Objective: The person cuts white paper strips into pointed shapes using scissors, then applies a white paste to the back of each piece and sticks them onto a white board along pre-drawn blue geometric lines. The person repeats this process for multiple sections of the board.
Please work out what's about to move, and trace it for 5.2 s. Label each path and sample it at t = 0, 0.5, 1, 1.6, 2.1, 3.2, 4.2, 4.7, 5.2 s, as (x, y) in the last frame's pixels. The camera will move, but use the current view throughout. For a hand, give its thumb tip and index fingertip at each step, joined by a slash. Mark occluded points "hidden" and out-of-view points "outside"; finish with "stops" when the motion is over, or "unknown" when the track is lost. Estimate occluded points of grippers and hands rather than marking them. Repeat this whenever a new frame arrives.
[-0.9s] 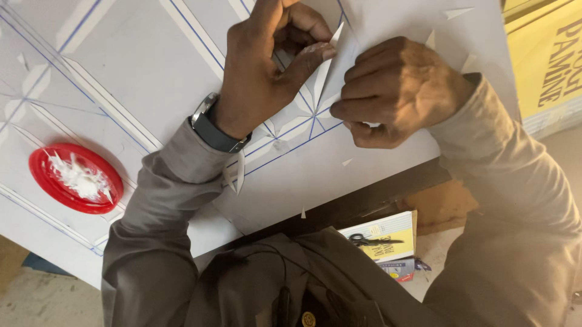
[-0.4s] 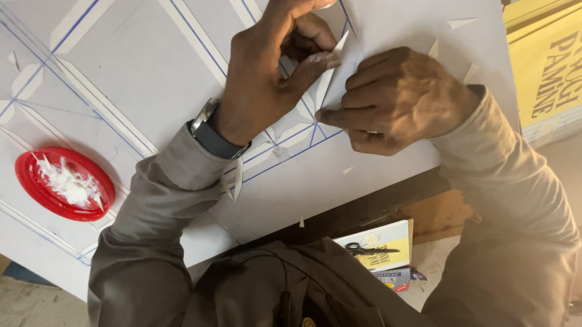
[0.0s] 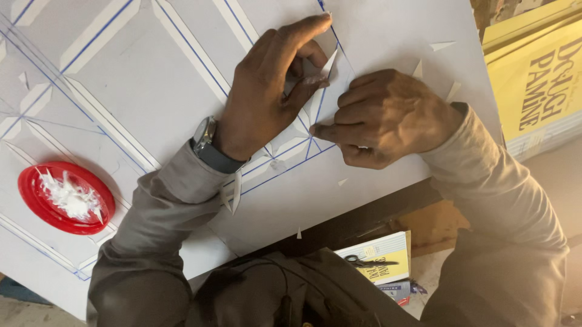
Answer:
pointed white paper strip: (320, 88) (317, 97) (315, 97) (313, 100) (312, 98) hidden hidden hidden hidden
black smartphone with lit screen: hidden hidden hidden hidden hidden hidden (293, 236) (293, 236) (265, 250)
left hand: (326, 77)/(321, 27) (325, 79)/(334, 32) (318, 82)/(335, 37) (320, 83)/(327, 31) (319, 82)/(323, 32) (301, 149)/(300, 116) (291, 144)/(319, 129) (299, 117)/(328, 100) (344, 162)/(373, 153)

